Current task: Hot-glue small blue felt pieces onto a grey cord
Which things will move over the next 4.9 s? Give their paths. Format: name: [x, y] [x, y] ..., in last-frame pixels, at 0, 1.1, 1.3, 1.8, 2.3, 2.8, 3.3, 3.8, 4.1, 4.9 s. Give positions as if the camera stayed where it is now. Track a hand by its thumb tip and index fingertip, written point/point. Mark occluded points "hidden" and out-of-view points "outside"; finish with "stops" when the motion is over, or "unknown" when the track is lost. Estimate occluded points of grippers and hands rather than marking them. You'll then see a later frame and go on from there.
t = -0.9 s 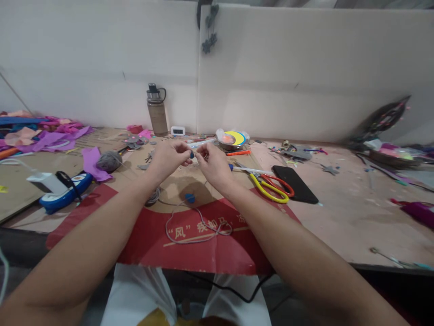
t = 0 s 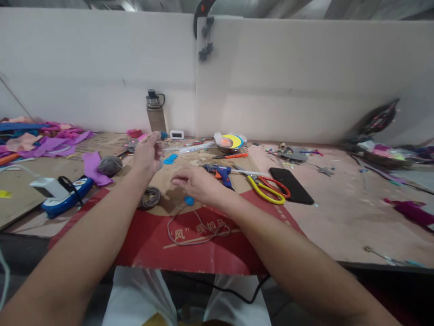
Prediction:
small blue felt piece: [163, 136] [184, 145] [185, 146] [188, 148] [185, 148] [188, 149] [184, 147] [187, 148] [189, 150] [184, 147]
blue hot glue gun: [221, 173] [217, 148] [215, 151] [212, 152] [212, 152] [212, 152] [212, 153] stops
left hand: [162, 134]/[159, 137] [181, 144]/[179, 147] [183, 145]/[181, 148] [187, 146]/[185, 149] [186, 145]/[183, 149] [187, 146]/[185, 150] [183, 144]/[181, 149] [188, 147]/[184, 151] [189, 148]/[184, 152] [182, 145]/[180, 148]
right hand: [176, 178]/[176, 184] [211, 162]/[211, 154] [209, 165]/[209, 157] [208, 166]/[207, 158] [208, 166]/[208, 156] [207, 166]/[206, 152] [209, 167]/[208, 152] [208, 166]/[207, 150] [208, 166]/[206, 151] [210, 165]/[209, 153]

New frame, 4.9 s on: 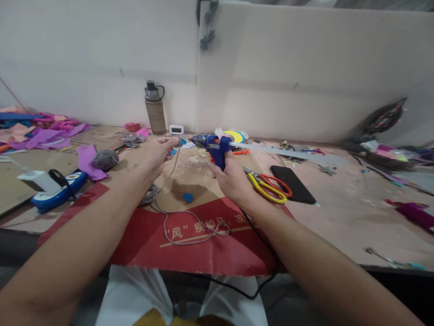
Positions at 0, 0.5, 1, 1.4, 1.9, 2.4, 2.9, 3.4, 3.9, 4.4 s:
small blue felt piece: [182, 141] [185, 144] [186, 143] [188, 147] [179, 144] [186, 142] [189, 145] [192, 146] [193, 147] [196, 152]
blue hot glue gun: [217, 147] [221, 159] [222, 165] [226, 165] [234, 165] stops
left hand: [181, 139]/[179, 142] [184, 141]/[184, 143] [186, 142]/[183, 144] [188, 144]/[186, 148] [179, 142]/[177, 143] [182, 142]/[182, 143] [188, 144]/[185, 144] [191, 144]/[187, 143] [193, 145]/[191, 145] [194, 147]/[194, 150]
right hand: [210, 161]/[209, 148] [218, 164]/[222, 168] [227, 158]/[230, 164] [194, 158]/[193, 150] [208, 152]/[212, 159] [200, 142]/[203, 133] [192, 147]/[193, 148] [195, 145]/[197, 150] [197, 145]/[199, 149] [201, 148]/[200, 153]

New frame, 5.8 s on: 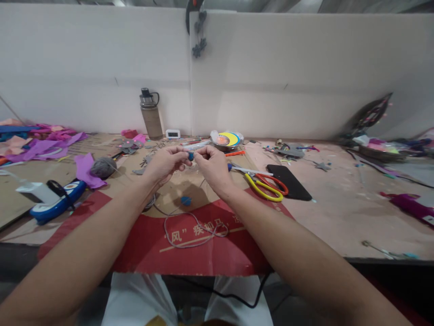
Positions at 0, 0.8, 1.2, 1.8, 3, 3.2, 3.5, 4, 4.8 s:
small blue felt piece: [191, 157] [191, 163] [190, 159] [192, 160] [171, 140] [172, 140] [173, 142] [178, 144] [179, 144]
blue hot glue gun: [229, 167] [229, 167] [229, 167] [229, 167] [214, 168] [213, 160] [211, 141] [207, 148] [206, 149]
left hand: [191, 155]/[190, 155] [192, 160]/[193, 162] [191, 158]/[192, 160] [193, 158]/[193, 161] [170, 140]/[168, 139] [171, 141]/[169, 138] [173, 142]/[172, 142] [178, 144]/[178, 144] [179, 144]/[178, 144]
right hand: [195, 154]/[195, 157] [195, 159]/[195, 161] [191, 160]/[192, 157] [196, 156]/[197, 161] [214, 172]/[221, 173] unknown

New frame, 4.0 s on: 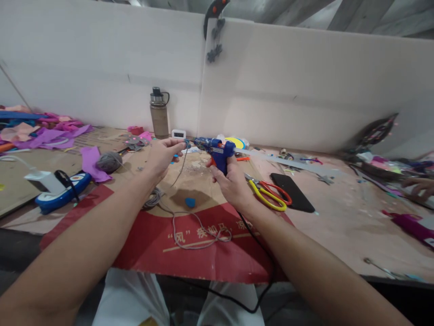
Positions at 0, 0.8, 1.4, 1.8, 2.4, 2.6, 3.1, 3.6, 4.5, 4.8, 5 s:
small blue felt piece: [187, 144] [188, 144] [188, 144] [186, 143] [188, 145] [188, 146] [190, 148] [194, 150] stops
blue hot glue gun: [219, 151] [217, 152] [217, 152] [219, 161] [221, 170] [231, 174] stops
left hand: [188, 144]/[187, 144] [189, 144]/[187, 145] [189, 145]/[188, 145] [187, 143]/[186, 144] [188, 146]/[187, 144] [188, 146]/[188, 146] [189, 147]/[189, 145] [193, 148]/[195, 145] [193, 151]/[195, 149] [192, 150]/[193, 150] [191, 149]/[192, 150]

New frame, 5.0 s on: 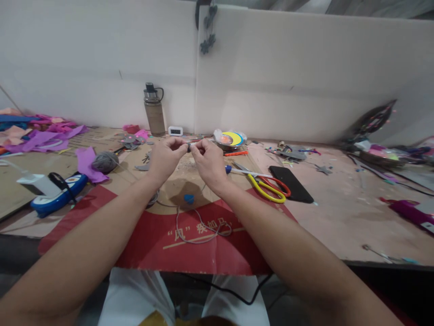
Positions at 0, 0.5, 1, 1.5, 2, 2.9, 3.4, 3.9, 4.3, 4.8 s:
small blue felt piece: [189, 148] [190, 147] [195, 151] [193, 155] [190, 150] [168, 133] [167, 131] [171, 133] [173, 136] [179, 139]
blue hot glue gun: [228, 169] [228, 169] [228, 169] [228, 169] [228, 169] [228, 169] [217, 170] [214, 154] [210, 138] [206, 145]
left hand: [187, 145]/[188, 146] [190, 146]/[189, 148] [193, 146]/[194, 149] [190, 155]/[193, 157] [190, 148]/[190, 150] [164, 133]/[163, 133] [163, 131]/[161, 133] [168, 132]/[168, 135] [171, 135]/[172, 138] [177, 137]/[175, 140]
right hand: [192, 144]/[193, 152] [193, 144]/[195, 150] [200, 147]/[200, 153] [195, 152]/[195, 155] [194, 152]/[196, 156] [172, 172]/[167, 177] [209, 164]/[215, 168] unknown

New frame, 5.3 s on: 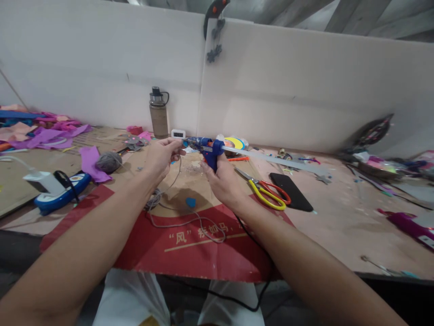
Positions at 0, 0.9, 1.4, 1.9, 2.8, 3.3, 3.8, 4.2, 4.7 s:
small blue felt piece: [185, 144] [185, 144] [183, 140] [187, 148] [195, 150] [200, 153] [198, 157] stops
grey cord: [176, 211] [176, 210] [176, 209] [179, 216] [186, 214] stops
blue hot glue gun: [210, 149] [213, 150] [222, 163] [235, 173] stops
left hand: [183, 140]/[182, 144] [183, 141]/[181, 144] [182, 138]/[182, 141] [185, 144]/[186, 144] [195, 147]/[192, 150] [198, 148]/[200, 150] [198, 155]/[198, 157] stops
right hand: [204, 162]/[202, 147] [205, 163]/[203, 153] [217, 168]/[220, 172] [188, 154]/[198, 148] [198, 148]/[200, 153] [204, 151]/[203, 154] [201, 155]/[200, 159] [200, 156]/[200, 162] [198, 155]/[198, 158]

